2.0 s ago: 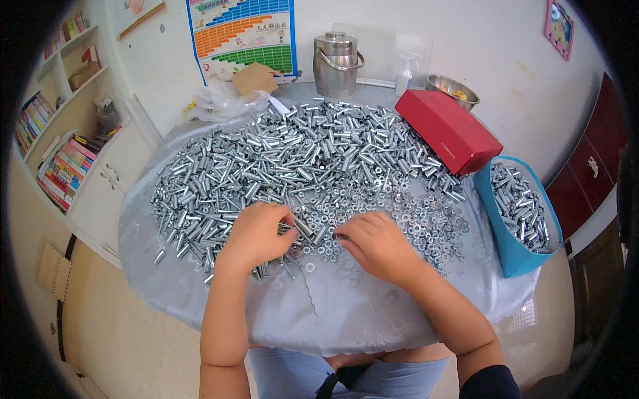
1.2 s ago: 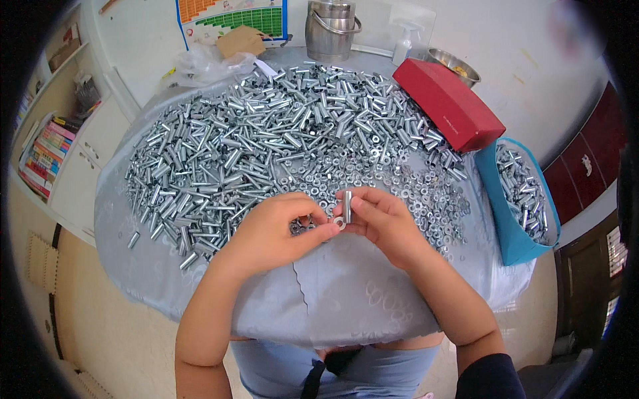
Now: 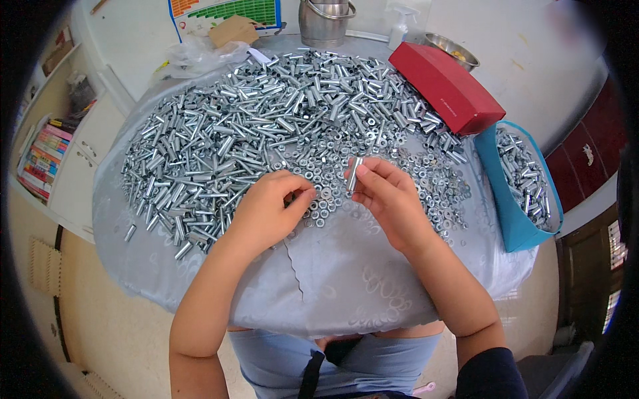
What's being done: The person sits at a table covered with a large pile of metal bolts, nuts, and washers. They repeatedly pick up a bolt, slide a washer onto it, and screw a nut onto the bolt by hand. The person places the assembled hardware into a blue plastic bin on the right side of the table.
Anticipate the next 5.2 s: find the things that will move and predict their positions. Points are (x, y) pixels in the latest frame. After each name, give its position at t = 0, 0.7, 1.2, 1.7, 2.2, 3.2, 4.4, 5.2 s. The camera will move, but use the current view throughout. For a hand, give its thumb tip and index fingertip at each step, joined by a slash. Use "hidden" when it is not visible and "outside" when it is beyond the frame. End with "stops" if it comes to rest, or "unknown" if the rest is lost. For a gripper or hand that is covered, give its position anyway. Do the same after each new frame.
metal anchor sleeve: (353, 175) (350, 184) (347, 184) (345, 179) (340, 190) (335, 176) (288, 173) (295, 172)
silver threaded bolt: hidden (275, 209) (304, 187) (314, 181) (322, 207) (324, 173) (286, 174) (292, 173)
left hand: (309, 195)/(307, 191) (272, 217)/(279, 207) (305, 192)/(308, 183) (311, 181)/(322, 183) (322, 182)/(325, 178) (318, 179)/(318, 164) (274, 148)/(280, 187) (282, 148)/(281, 189)
right hand: (364, 167)/(352, 165) (352, 180)/(350, 173) (350, 182)/(352, 165) (354, 176)/(354, 168) (350, 180)/(347, 170) (353, 175)/(353, 173) (329, 205)/(329, 192) (347, 174)/(347, 170)

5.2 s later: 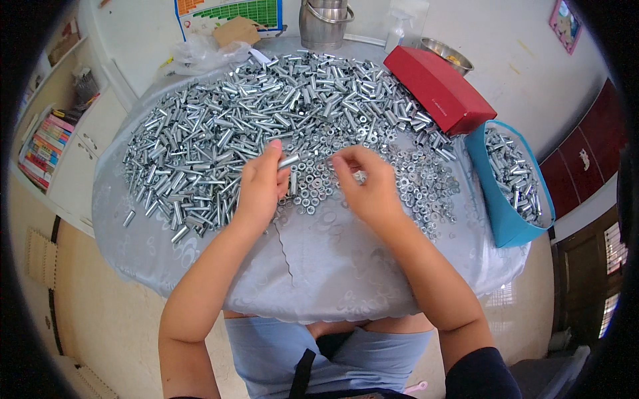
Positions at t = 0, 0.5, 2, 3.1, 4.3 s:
metal anchor sleeve: (289, 161) (369, 197) (371, 196) (360, 214) (368, 219)
silver threaded bolt: (286, 162) (376, 195) (377, 196) (368, 214) (374, 220)
flat metal washer: hidden (397, 182) (386, 194) (371, 214) (379, 220)
small lock washer: hidden hidden hidden (397, 218) (383, 219)
left hand: (277, 139)/(274, 176) (358, 169)/(354, 213) (358, 168)/(361, 211) (357, 182)/(339, 223) (368, 187)/(356, 225)
right hand: (337, 165)/(337, 161) (403, 181)/(405, 173) (391, 201)/(384, 185) (405, 224)/(401, 210) (383, 229)/(384, 203)

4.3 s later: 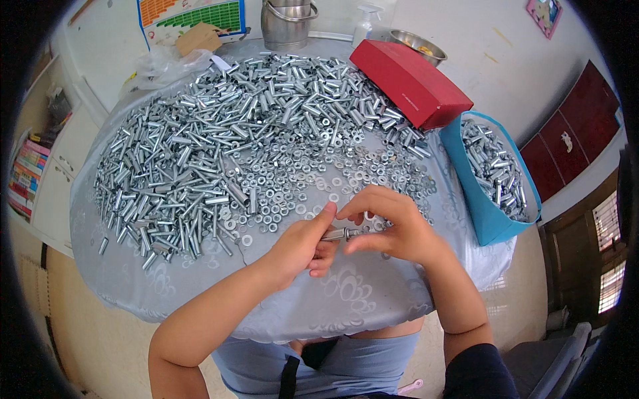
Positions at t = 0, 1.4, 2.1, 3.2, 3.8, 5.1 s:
flat metal washer: (345, 234) (339, 223) (342, 227) (345, 228) (346, 234) hidden
small lock washer: (348, 234) (341, 223) (344, 227) (347, 228) hidden hidden
silver hex nut: hidden (382, 229) (354, 225) (353, 228) (351, 234) (351, 234)
left hand: (330, 200)/(321, 241) (322, 198)/(305, 239) (325, 199)/(308, 240) (324, 203)/(319, 249) (329, 209)/(319, 252) (328, 209)/(321, 254)
right hand: (349, 245)/(347, 218) (397, 238)/(388, 229) (363, 235)/(364, 215) (352, 238)/(364, 234) (350, 241)/(363, 241) (344, 250)/(350, 236)

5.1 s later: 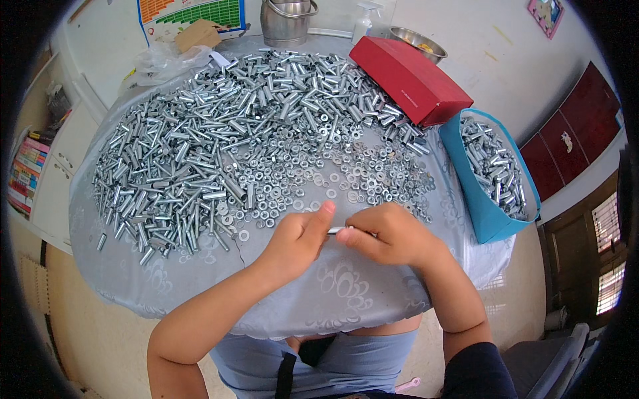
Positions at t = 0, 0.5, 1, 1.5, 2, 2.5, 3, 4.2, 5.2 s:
metal anchor sleeve: (334, 230) (332, 230) (341, 208) hidden hidden hidden hidden hidden hidden
silver threaded bolt: (336, 230) (336, 230) (344, 208) hidden hidden hidden hidden hidden hidden
silver threaded bolt: hidden hidden hidden hidden hidden hidden (241, 191) (259, 201) (275, 207)
left hand: (326, 205)/(318, 249) (322, 202)/(315, 244) (319, 202)/(316, 235) (325, 206)/(320, 236) (215, 163)/(210, 160) (231, 200)/(227, 182) (236, 197)/(240, 178) (250, 190)/(243, 175) (268, 207)/(257, 193)
right hand: (342, 246)/(347, 232) (340, 242)/(353, 231) (361, 192)/(376, 227) (482, 132)/(451, 132) (302, 215)/(297, 207) (266, 194)/(250, 185) (269, 210)/(264, 198) (291, 223)/(291, 206) (288, 219)/(288, 201)

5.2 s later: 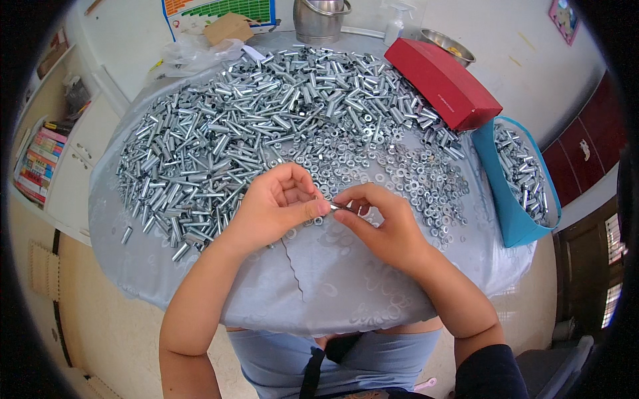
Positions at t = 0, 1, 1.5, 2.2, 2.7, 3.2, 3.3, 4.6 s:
metal anchor sleeve: (340, 207) (350, 193) (371, 189) (386, 216) (382, 208) (400, 228) (400, 227) (377, 225)
silver threaded bolt: (329, 205) (347, 194) (376, 187) (394, 215) (389, 207) (404, 227) (404, 227) (381, 225)
left hand: (323, 205)/(310, 190) (326, 166)/(346, 212) (355, 162)/(349, 210) (385, 192)/(365, 233) (381, 188)/(364, 226) (400, 210)/(377, 245) (401, 209)/(376, 244) (407, 213)/(397, 241)
right hand: (340, 217)/(341, 200) (371, 182)/(359, 175) (410, 198)/(404, 180) (424, 232)/(416, 216) (423, 225)/(422, 215) (417, 225)/(416, 215) (417, 224)/(416, 213) (412, 238)/(410, 222)

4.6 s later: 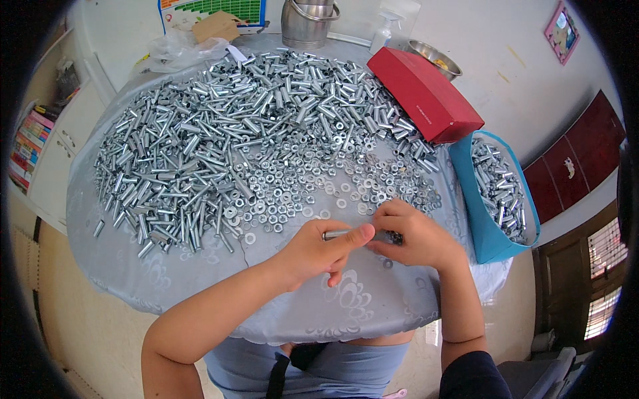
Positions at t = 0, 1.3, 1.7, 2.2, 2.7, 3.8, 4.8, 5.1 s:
metal anchor sleeve: (336, 235) (353, 233) (350, 232) (350, 234) (350, 232) (356, 241) (352, 236) (356, 242)
silver threaded bolt: (340, 235) (358, 233) (358, 231) (358, 233) (358, 231) (361, 241) (357, 236) (359, 242)
silver hex nut: hidden hidden hidden hidden (393, 237) (371, 242) stops
left hand: (368, 225)/(357, 253) (356, 208)/(333, 249) (353, 206)/(330, 245) (354, 207)/(327, 246) (352, 206)/(328, 243) (360, 216)/(335, 252) (352, 206)/(338, 249) (360, 215)/(336, 255)
right hand: (376, 250)/(375, 234) (370, 239)/(372, 227) (389, 236)/(388, 219) (413, 248)/(399, 234) (405, 244)/(397, 233) (377, 244)/(371, 233) (367, 250)/(360, 227) (366, 252)/(374, 240)

